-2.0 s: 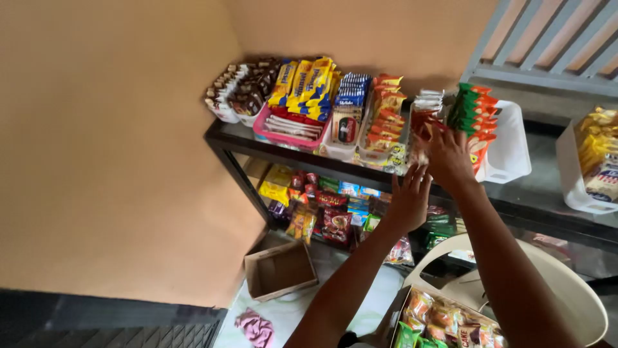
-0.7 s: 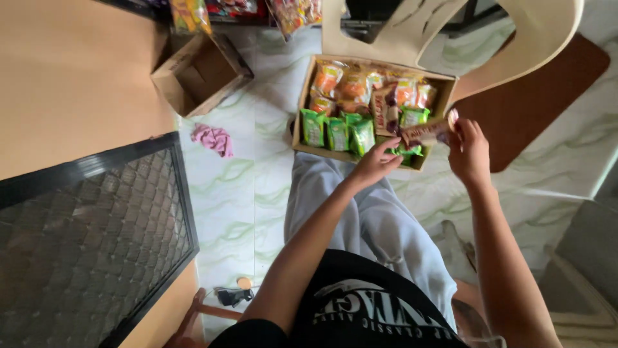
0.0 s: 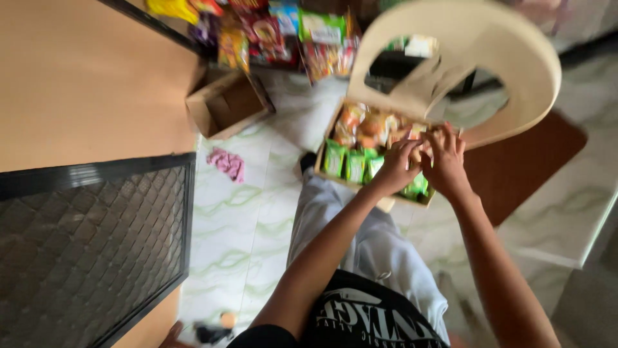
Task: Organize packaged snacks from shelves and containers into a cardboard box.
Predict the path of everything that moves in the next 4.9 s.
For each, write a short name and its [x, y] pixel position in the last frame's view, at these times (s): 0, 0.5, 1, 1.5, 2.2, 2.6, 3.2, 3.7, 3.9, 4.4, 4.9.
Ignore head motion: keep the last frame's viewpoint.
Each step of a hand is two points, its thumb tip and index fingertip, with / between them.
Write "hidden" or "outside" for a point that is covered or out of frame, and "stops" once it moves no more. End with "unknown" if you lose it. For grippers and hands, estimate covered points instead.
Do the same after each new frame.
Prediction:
Lava Cake snack packet: outside outside outside [354, 24] [382, 159] [390, 137] [407, 140] stops
Lava Cake snack packet: hidden hidden hidden outside outside outside outside outside [295, 19] [295, 56] [415, 139]
narrow white plastic bin: outside outside outside outside outside outside outside outside outside [278, 29] outside
left hand: [421, 165]/[420, 142] [369, 46]/outside [337, 36]/[328, 1] [342, 106]/[342, 80] [372, 167]/[370, 164] [381, 163]/[380, 132] [390, 73]/[376, 23] [349, 25]/[349, 23] [332, 75]/[336, 65] [316, 110]/[287, 62] [408, 147]/[400, 129]
right hand: [425, 155]/[428, 131] [392, 48]/[379, 0] outside [369, 35]/outside [393, 165]/[407, 141] [386, 156]/[381, 131] [391, 76]/[377, 38] [369, 25]/outside [338, 2]/outside [342, 48]/[348, 31] [440, 153]/[447, 131]

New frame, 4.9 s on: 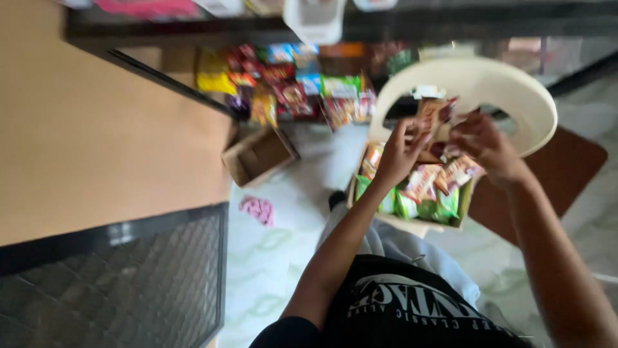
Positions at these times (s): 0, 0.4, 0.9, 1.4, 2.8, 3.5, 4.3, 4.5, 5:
Lava Cake snack packet: [435, 126] [444, 153] [439, 138] [431, 158] stops
red-orange Rebisco cracker packet: [335, 8] [335, 8] [335, 8] [335, 8] [401, 82] [372, 178] [364, 183] stops
narrow white plastic bin: [315, 14] [315, 14] [315, 14] [315, 14] [315, 14] hidden hidden hidden [342, 48]
left hand: [429, 136]/[420, 123] [436, 166]/[439, 157] [431, 164]/[430, 142] [386, 71]/[380, 39] [359, 115]/[360, 98] [366, 208]/[367, 187] [370, 192]/[365, 170] [367, 166]/[363, 136] [367, 105]/[358, 79]
right hand: [460, 137]/[462, 118] [452, 172]/[447, 161] [446, 153]/[434, 136] [401, 74]/[387, 39] [417, 77]/[432, 65] [382, 177]/[389, 176] [373, 194]/[358, 175] [370, 169]/[356, 145] [368, 88]/[356, 55]

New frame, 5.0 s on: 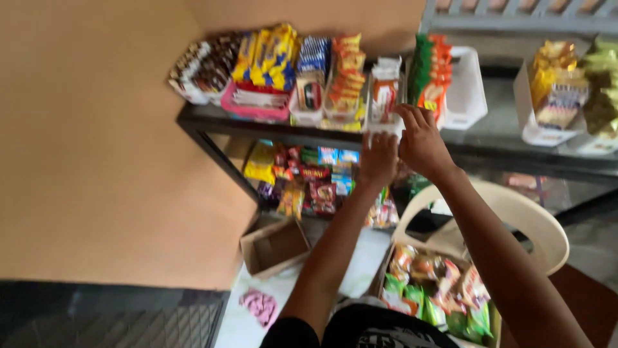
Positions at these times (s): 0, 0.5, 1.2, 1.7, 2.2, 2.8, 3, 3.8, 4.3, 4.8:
dark brown Rebisco cracker packet: [383, 100] [375, 111] [456, 175] [427, 255] [419, 250] [429, 279] stops
light blue Rebisco cracker packet: hidden hidden hidden hidden hidden [374, 65] [374, 65] [373, 91] [444, 212] [437, 254]
narrow white plastic bin: [384, 103] [374, 109] [377, 83] [377, 83] [377, 83] [377, 83] [377, 83] [378, 88] [358, 114] hidden
left hand: [400, 159]/[393, 135] [389, 161]/[387, 148] [405, 236]/[412, 221] [398, 277]/[399, 259] [398, 273]/[396, 250] [407, 172]/[399, 137] [398, 143]/[387, 100] [395, 143]/[386, 114] [427, 256]/[430, 234] [405, 279]/[409, 261]
right hand: [405, 139]/[396, 110] [380, 115]/[378, 92] [473, 179]/[484, 170] [441, 257]/[445, 251] [433, 266]/[425, 248] [408, 178]/[397, 155] [399, 135]/[391, 104] [384, 99]/[386, 82] [465, 213]/[467, 207] [447, 257]/[451, 252]

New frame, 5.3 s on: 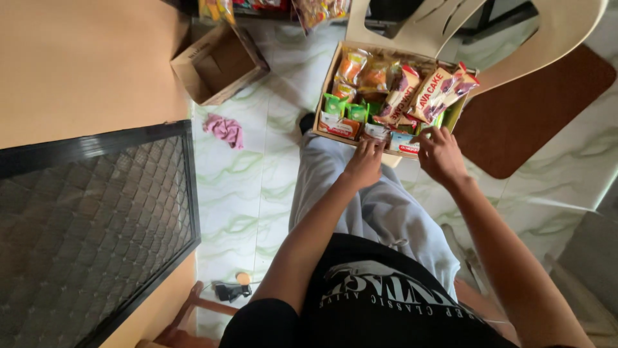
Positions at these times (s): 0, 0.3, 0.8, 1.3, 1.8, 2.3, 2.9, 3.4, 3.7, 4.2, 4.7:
light blue Rebisco cracker packet: [406, 144] [402, 172] stops
light blue Rebisco cracker packet: outside outside outside outside outside outside [414, 115] [373, 102] [369, 124] [364, 156] [364, 156]
left hand: [379, 163]/[383, 139] [403, 84]/[410, 38] outside outside outside [329, 3]/outside [365, 168]/[361, 148] [371, 165]/[369, 146] [376, 127]/[370, 94] [335, 18]/outside [311, 11]/outside
right hand: [422, 147]/[414, 141] [404, 88]/[401, 70] outside outside outside outside [425, 116]/[425, 102] [385, 122]/[374, 110] [375, 110]/[361, 94] outside outside

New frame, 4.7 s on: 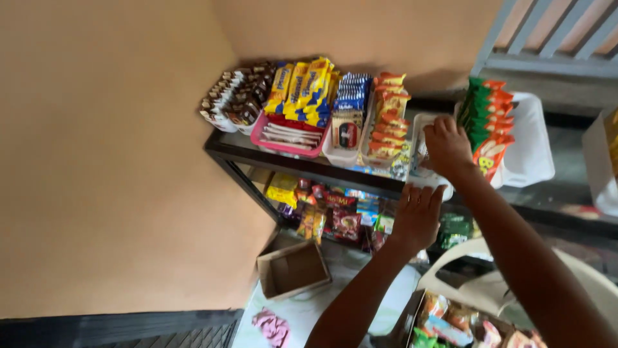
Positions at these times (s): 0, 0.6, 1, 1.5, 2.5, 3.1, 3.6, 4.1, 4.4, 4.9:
light blue Rebisco cracker packet: [446, 331] [446, 331] [443, 279] [470, 283] [527, 316] outside stops
light blue Rebisco cracker packet: [425, 150] [533, 215] [522, 295] [555, 311] [556, 328] outside stops
light blue Rebisco cracker packet: hidden hidden hidden hidden hidden [448, 127] [426, 124] [443, 155] [551, 185] [564, 307]
narrow white plastic bin: [429, 158] [416, 152] hidden hidden hidden [439, 134] [431, 140] [446, 135] [454, 138] hidden
left hand: [436, 214]/[442, 184] [459, 256]/[466, 231] [433, 270]/[441, 259] [468, 291]/[460, 270] [503, 307]/[504, 280] [447, 192]/[444, 165] [448, 183]/[446, 174] [461, 191]/[458, 176] [465, 205]/[468, 172] [468, 321]/[471, 302]
right hand: [425, 162]/[427, 129] [547, 220]/[566, 212] [534, 299]/[542, 298] [565, 326]/[574, 326] [558, 314]/[553, 296] [471, 167]/[464, 149] [420, 140]/[423, 92] [447, 157]/[451, 133] [555, 191]/[567, 162] [580, 315]/[580, 292]

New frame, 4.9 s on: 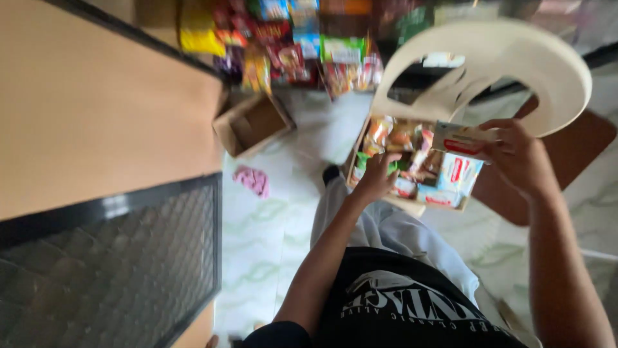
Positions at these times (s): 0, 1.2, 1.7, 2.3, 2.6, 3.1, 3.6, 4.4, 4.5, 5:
light blue Rebisco cracker packet: [465, 141] [355, 232] [355, 232] [355, 232] [355, 232] [355, 232] [355, 232] hidden hidden hidden
light blue Rebisco cracker packet: [352, 1] [352, 1] [352, 1] [349, 24] outside [417, 156] [411, 180] [407, 238] [407, 238] hidden
left hand: [395, 175]/[398, 158] [361, 124]/[372, 104] [352, 75]/[350, 37] [349, 84]/[348, 48] [343, 97]/[348, 60] [373, 183]/[378, 169] [381, 199]/[383, 175] [442, 119]/[459, 85] [454, 90]/[473, 52] outside
right hand: [483, 146]/[487, 125] [399, 138]/[389, 116] [358, 16]/outside [354, 43]/[349, 16] [407, 4]/outside [434, 159]/[436, 142] [422, 178]/[419, 164] [458, 127]/[459, 102] [484, 109]/[492, 80] [583, 17]/outside

